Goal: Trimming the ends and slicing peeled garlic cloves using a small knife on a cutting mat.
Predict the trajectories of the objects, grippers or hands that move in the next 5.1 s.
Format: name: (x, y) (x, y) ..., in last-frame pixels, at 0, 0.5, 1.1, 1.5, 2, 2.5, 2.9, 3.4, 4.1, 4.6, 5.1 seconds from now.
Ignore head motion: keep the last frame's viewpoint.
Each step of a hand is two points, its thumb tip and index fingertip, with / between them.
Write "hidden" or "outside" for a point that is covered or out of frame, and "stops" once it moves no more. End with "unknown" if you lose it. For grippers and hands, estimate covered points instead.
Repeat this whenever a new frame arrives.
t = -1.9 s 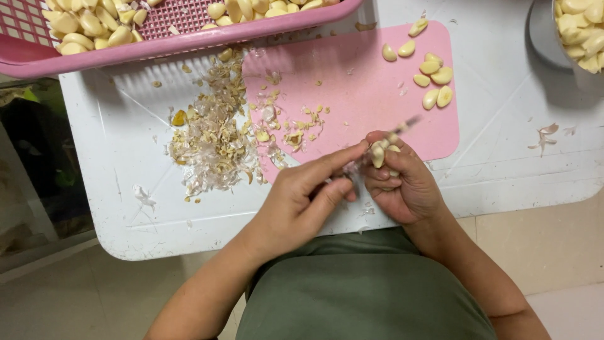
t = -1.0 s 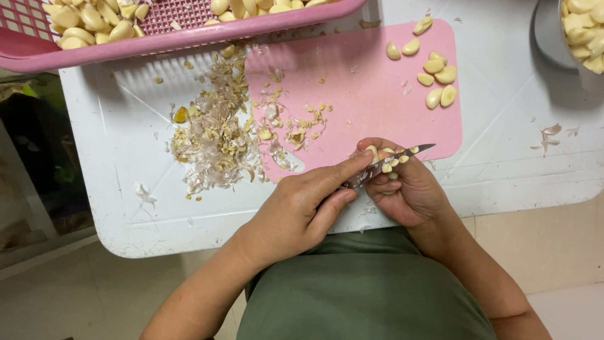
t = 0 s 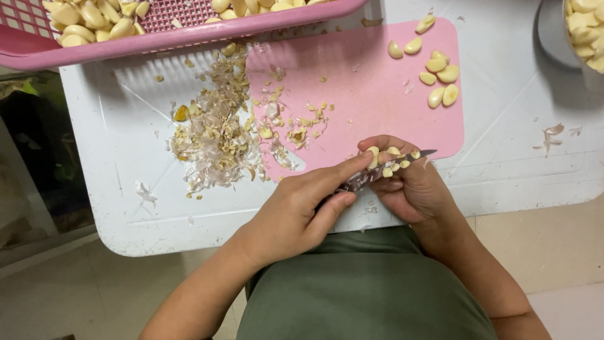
small knife with green handle: (372, 175) (369, 172) (366, 179) (368, 176) (363, 167) (355, 173) (330, 155) (321, 144) (319, 153) (315, 149) (319, 157)
handful of peeled garlic cloves: (381, 156) (380, 156) (382, 156) (388, 157) (394, 153) (391, 156) (397, 140) outside hidden hidden hidden
peeled garlic clove: (395, 49) (395, 49) (395, 49) (395, 49) (395, 49) (395, 49) (395, 49) (395, 49) (395, 49) (395, 49) (399, 77)
left hand: (351, 198)/(368, 156) (344, 194)/(364, 165) (348, 200)/(365, 161) (352, 196)/(369, 161) (349, 186)/(367, 154) (340, 183)/(364, 156) (319, 164)/(335, 136) (311, 162)/(328, 140) (312, 162)/(326, 142) (311, 152)/(312, 152) (314, 170)/(320, 139)
right hand: (377, 154)/(364, 147) (381, 163)/(362, 153) (379, 157)/(371, 147) (384, 166)/(379, 149) (388, 159)/(387, 144) (391, 159)/(388, 146) (397, 143)/(388, 123) outside outside (415, 29)/(420, 17) (410, 82)/(399, 57)

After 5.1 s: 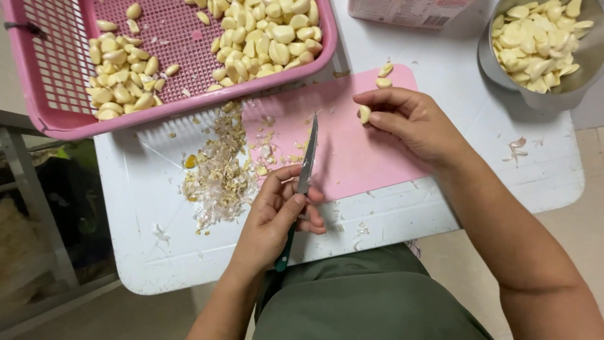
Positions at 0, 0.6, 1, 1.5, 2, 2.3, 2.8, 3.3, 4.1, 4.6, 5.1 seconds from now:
small knife with green handle: (303, 185) (337, 179) (344, 182) (348, 175) (319, 179) (322, 183) (354, 178) (361, 174) (352, 161) (340, 167) (333, 169)
peeled garlic clove: (364, 114) (362, 165) (362, 164) (362, 163) (456, 131) (449, 137) (418, 162) hidden hidden hidden hidden
peeled garlic clove: (415, 123) (415, 123) (415, 123) (415, 123) (415, 123) (420, 131) (385, 159) (384, 157) (418, 149) hidden hidden
peeled garlic clove: (404, 126) (404, 126) (404, 126) (404, 126) (404, 126) (404, 126) (404, 126) (404, 126) (404, 126) (400, 137) (381, 159)
left hand: (299, 196)/(303, 170) (319, 220)/(329, 185) (324, 220)/(337, 189) (329, 211)/(344, 185) (306, 211)/(315, 173) (309, 215)/(315, 172) (333, 219)/(347, 185) (331, 219)/(355, 182) (322, 208)/(345, 169) (331, 193)/(335, 163) (327, 186)/(335, 160)
right hand: (372, 117)/(361, 99) (361, 170)/(365, 161) (363, 168)/(365, 163) (366, 167)/(366, 164) (435, 119)/(432, 111) (416, 135)/(424, 125) (385, 161)/(386, 156) (385, 159)/(384, 153) (416, 152)/(420, 143) (401, 140)/(402, 130) (383, 161)/(375, 151)

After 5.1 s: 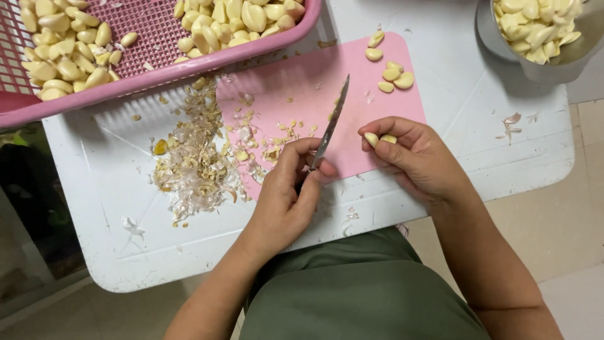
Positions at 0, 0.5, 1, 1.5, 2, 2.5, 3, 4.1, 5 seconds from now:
small knife with green handle: (320, 153) (328, 154) (333, 154) (318, 142) (326, 147) (343, 158) (339, 162) (342, 163) (336, 142)
peeled garlic clove: (371, 139) (364, 133) (360, 138) (444, 81) (428, 105) (386, 136) (381, 137) hidden hidden
peeled garlic clove: (405, 80) (405, 80) (405, 80) (405, 80) (395, 106) (365, 139) (358, 141) (349, 147) (341, 151)
left hand: (313, 172)/(322, 143) (309, 165)/(329, 146) (320, 166)/(331, 142) (306, 163)/(315, 140) (311, 165)/(322, 143) (328, 170)/(341, 142) (329, 173)/(341, 146) (331, 178)/(339, 147) (329, 162)/(333, 145)
right hand: (373, 142)/(365, 131) (373, 134)/(350, 117) (368, 135)/(345, 127) (423, 75)/(422, 60) (397, 113)/(405, 102) (370, 140)/(368, 131) (358, 149)/(364, 130) (347, 165)/(351, 141) (339, 154)/(344, 142)

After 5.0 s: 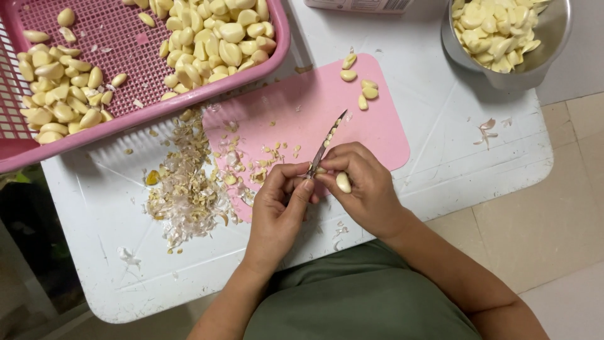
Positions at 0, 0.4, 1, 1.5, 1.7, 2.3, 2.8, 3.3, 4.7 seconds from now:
small knife with green handle: (315, 163) (292, 155) (285, 157) (335, 175) (337, 175) (335, 175) (338, 171) (335, 176) (330, 177)
peeled garlic clove: (370, 93) (370, 93) (367, 100) (351, 134) (342, 146) (340, 153) (341, 155) stops
left hand: (309, 183)/(312, 166) (283, 172)/(286, 151) (278, 173)/(268, 148) (327, 193)/(326, 157) (326, 192)/(326, 157) (326, 189)/(328, 157) (320, 190)/(325, 165) (322, 194)/(328, 169) (318, 194)/(328, 164)
right hand: (319, 174)/(322, 163) (386, 121)/(375, 121) (370, 100)/(369, 94) (353, 130)/(343, 125) (345, 141)/(336, 141) (340, 152)/(339, 156) (341, 161)/(339, 155) stops

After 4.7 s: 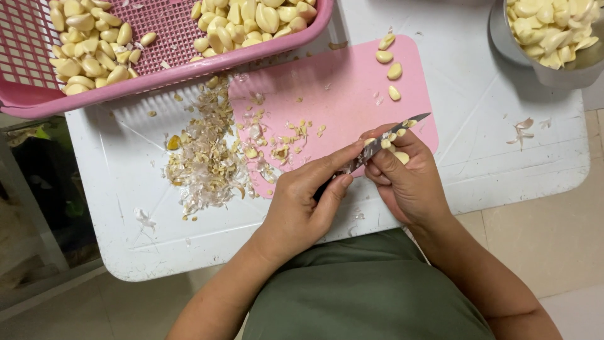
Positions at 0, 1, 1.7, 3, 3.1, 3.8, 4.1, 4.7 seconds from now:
small knife with green handle: (364, 156) (341, 146) (316, 136) (320, 140) (321, 139) (363, 160) (363, 162) (359, 154)
peeled garlic clove: (394, 71) (394, 71) (394, 71) (393, 70) (393, 71) (369, 136) (370, 138) (361, 143)
left hand: (349, 173)/(363, 142) (330, 162)/(343, 132) (309, 152)/(308, 132) (314, 157)/(314, 133) (315, 157)/(315, 132) (350, 179)/(359, 144) (349, 181)/(358, 149) (344, 169)/(353, 145)
right hand: (372, 145)/(369, 134) (375, 137)/(370, 132) (403, 95)/(406, 81) (393, 73)/(397, 69) (393, 77)/(395, 68) (364, 154)/(364, 129) (367, 150)/(369, 131) (365, 152)/(369, 132)

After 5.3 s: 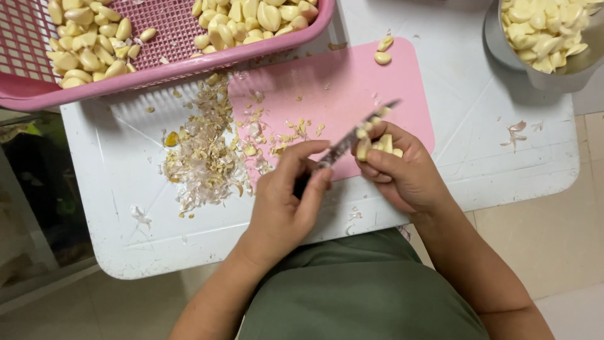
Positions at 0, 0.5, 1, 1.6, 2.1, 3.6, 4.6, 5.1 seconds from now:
small knife with green handle: (335, 153) (355, 159) (356, 158) (342, 155) (349, 166) (351, 174) (358, 171) (339, 169)
peeled garlic clove: (363, 148) (357, 147) (360, 148) (355, 152) (353, 154) hidden (361, 158) (363, 165)
left hand: (327, 173)/(326, 142) (340, 177)/(350, 144) (338, 176)/(352, 147) (329, 173)/(343, 147) (332, 184)/(344, 151) (328, 191)/(345, 168) (331, 192)/(347, 164) (323, 185)/(342, 161)
right hand: (366, 155)/(366, 137) (356, 160)/(360, 135) (359, 159)/(362, 137) (357, 157)/(361, 141) (358, 166)/(354, 151) (362, 175)/(347, 160) (364, 154)/(363, 151) (368, 163)/(371, 154)

